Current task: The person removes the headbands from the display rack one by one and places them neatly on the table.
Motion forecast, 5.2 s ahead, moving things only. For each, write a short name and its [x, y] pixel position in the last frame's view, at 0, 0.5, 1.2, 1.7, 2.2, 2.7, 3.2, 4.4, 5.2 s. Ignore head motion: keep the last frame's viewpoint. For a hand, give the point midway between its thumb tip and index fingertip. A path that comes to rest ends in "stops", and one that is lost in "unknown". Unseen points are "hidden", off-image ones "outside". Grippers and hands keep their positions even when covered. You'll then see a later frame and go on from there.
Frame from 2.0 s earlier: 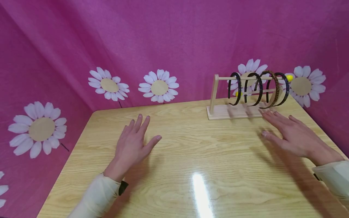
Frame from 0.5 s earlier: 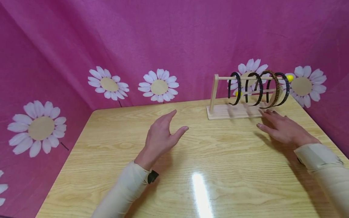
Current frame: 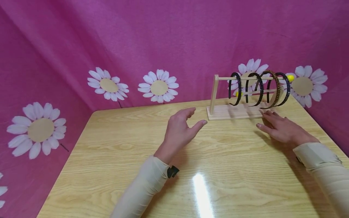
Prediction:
black toothed headband: [235, 89] [235, 89] [235, 89] [235, 89] [236, 87] [234, 85] [238, 77] [233, 62] [241, 81]
left hand: [202, 115] [218, 107] [234, 98] [240, 96] [241, 94] [241, 95] [243, 89] [234, 72] [225, 82]

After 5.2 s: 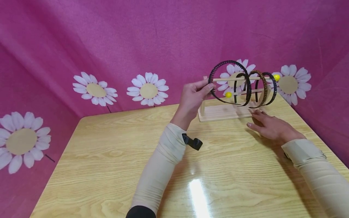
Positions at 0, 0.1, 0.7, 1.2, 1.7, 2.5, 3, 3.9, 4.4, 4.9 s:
black toothed headband: [230, 82] [229, 86] [235, 109] [236, 126] [236, 136] [235, 143] [234, 144] [235, 146] stops
left hand: [213, 84] [213, 86] [219, 104] [221, 119] [220, 127] [221, 133] [219, 133] [217, 133] [219, 127] [229, 113]

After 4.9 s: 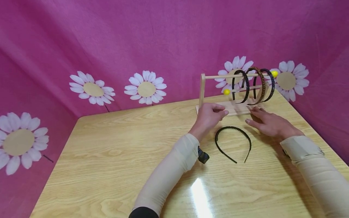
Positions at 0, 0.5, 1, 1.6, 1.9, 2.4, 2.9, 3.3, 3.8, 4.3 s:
black toothed headband: [240, 87] [240, 87] [240, 87] [241, 86] [241, 85] [242, 84] [243, 80] [244, 77] [244, 74] [243, 71]
left hand: [227, 111] [238, 102] [243, 96] [247, 93] [248, 93] [249, 92] [248, 88] [248, 85] [249, 83] [248, 80]

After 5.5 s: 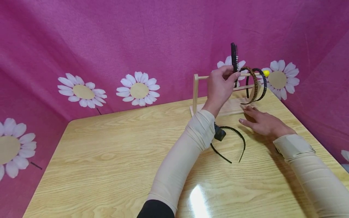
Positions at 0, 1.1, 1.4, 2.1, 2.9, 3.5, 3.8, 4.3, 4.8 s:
black toothed headband: [234, 63] [234, 57] [233, 60] [228, 72] [222, 94] [214, 105] [209, 115] [200, 124] [197, 135]
left hand: [238, 72] [235, 68] [231, 71] [220, 80] [209, 96] [199, 106] [195, 114] [187, 124] [184, 133]

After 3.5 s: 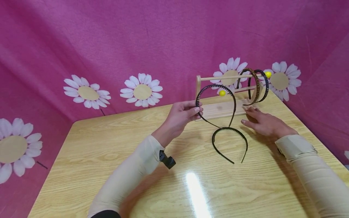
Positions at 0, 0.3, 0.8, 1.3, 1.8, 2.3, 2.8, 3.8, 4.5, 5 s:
black toothed headband: [216, 106] [211, 115] [203, 125] [200, 135] [196, 141] [195, 144] stops
left hand: [202, 107] [197, 115] [190, 125] [187, 134] [185, 139] [185, 142] [182, 142] [180, 142] [180, 138] [188, 129]

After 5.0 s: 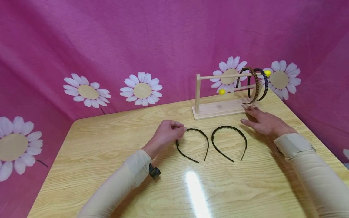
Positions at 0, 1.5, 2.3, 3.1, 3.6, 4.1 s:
left hand: [188, 127] [226, 106] [246, 96] [254, 94] [259, 92] [260, 92]

